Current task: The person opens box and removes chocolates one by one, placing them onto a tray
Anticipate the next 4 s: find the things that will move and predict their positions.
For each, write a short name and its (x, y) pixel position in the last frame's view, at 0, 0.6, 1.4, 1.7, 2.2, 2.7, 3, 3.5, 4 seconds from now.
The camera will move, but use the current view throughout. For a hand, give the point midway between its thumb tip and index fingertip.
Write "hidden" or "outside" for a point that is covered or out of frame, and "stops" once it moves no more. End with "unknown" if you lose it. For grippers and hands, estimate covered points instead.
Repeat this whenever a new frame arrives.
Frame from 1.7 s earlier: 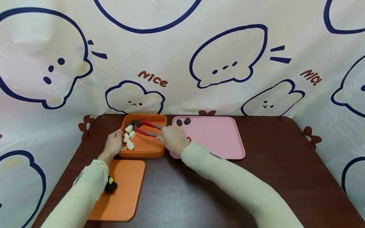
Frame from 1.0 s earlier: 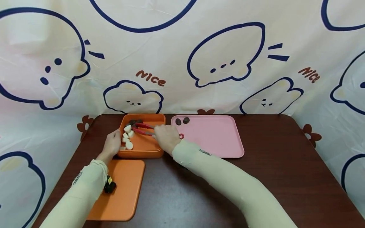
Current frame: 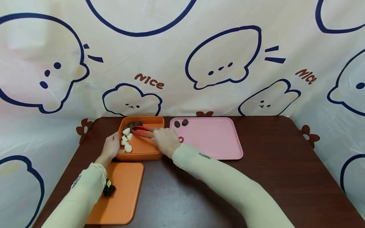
red-tipped metal tongs: (151, 134) (156, 135) (165, 135) (169, 135) (182, 133) (196, 131) (204, 131) (211, 132) (210, 132)
square brown chocolate: (134, 128) (136, 128) (142, 124) (145, 123) (158, 121) (174, 117) (183, 117) (191, 120) (192, 121)
right hand: (151, 138) (157, 139) (166, 139) (170, 139) (183, 137) (196, 136) (202, 135) (209, 138) (210, 138)

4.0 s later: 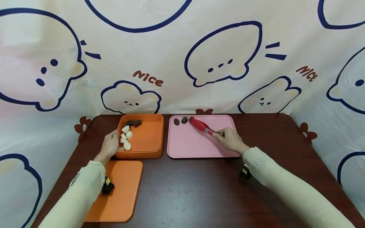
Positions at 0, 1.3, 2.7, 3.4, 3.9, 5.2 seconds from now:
red-tipped metal tongs: (210, 130) (215, 128) (183, 131) (164, 129) (155, 127) (151, 124)
right hand: (209, 136) (213, 135) (182, 135) (164, 134) (155, 129) (151, 126)

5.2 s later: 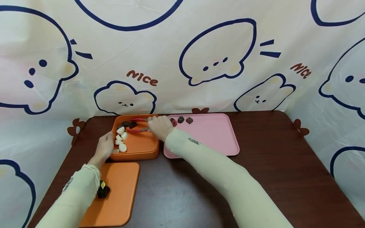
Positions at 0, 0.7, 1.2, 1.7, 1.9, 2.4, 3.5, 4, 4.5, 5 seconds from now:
red-tipped metal tongs: (146, 125) (149, 125) (151, 128) (155, 130) (158, 130) (165, 128) (203, 130) (220, 129) stops
rectangular dark chocolate: (133, 125) (135, 127) (135, 128) (137, 128) (138, 125) (143, 122) (182, 119) (202, 119) (202, 120) (204, 117)
right hand: (146, 126) (149, 127) (152, 132) (156, 134) (157, 132) (165, 130) (204, 134) (220, 134) (220, 132) (221, 130)

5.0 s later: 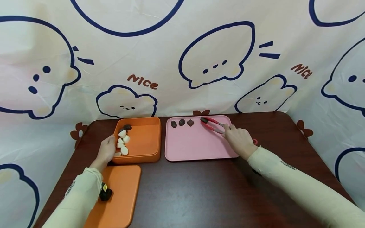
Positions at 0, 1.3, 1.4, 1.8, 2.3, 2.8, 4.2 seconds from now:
red-tipped metal tongs: (222, 129) (221, 129) (221, 128) (217, 129) (207, 128) (191, 130) (166, 132)
right hand: (222, 133) (221, 134) (221, 134) (216, 136) (206, 133) (192, 135) (167, 137)

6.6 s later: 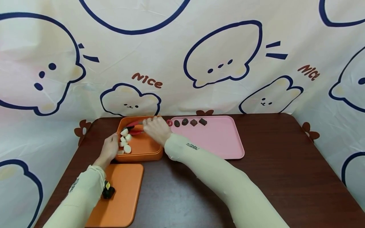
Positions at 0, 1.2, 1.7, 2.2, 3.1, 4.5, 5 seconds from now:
red-tipped metal tongs: (143, 127) (144, 125) (154, 126) (164, 130) (184, 135) (226, 132) (233, 132)
oval dark chocolate: (131, 127) (131, 127) (131, 124) (138, 125) (157, 123) (202, 119) (212, 121)
right hand: (145, 124) (146, 124) (153, 128) (165, 133) (186, 139) (227, 140) (234, 137)

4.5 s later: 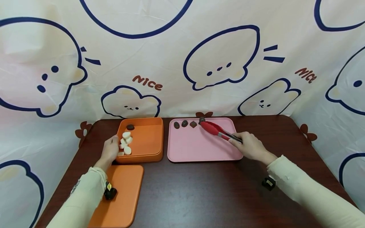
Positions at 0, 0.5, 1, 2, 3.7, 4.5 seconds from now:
red-tipped metal tongs: (225, 134) (232, 133) (233, 131) (230, 125) (186, 133) (171, 133)
oval dark chocolate: (202, 120) (212, 123) stops
right hand: (226, 141) (233, 138) (235, 136) (231, 130) (187, 137) (172, 137)

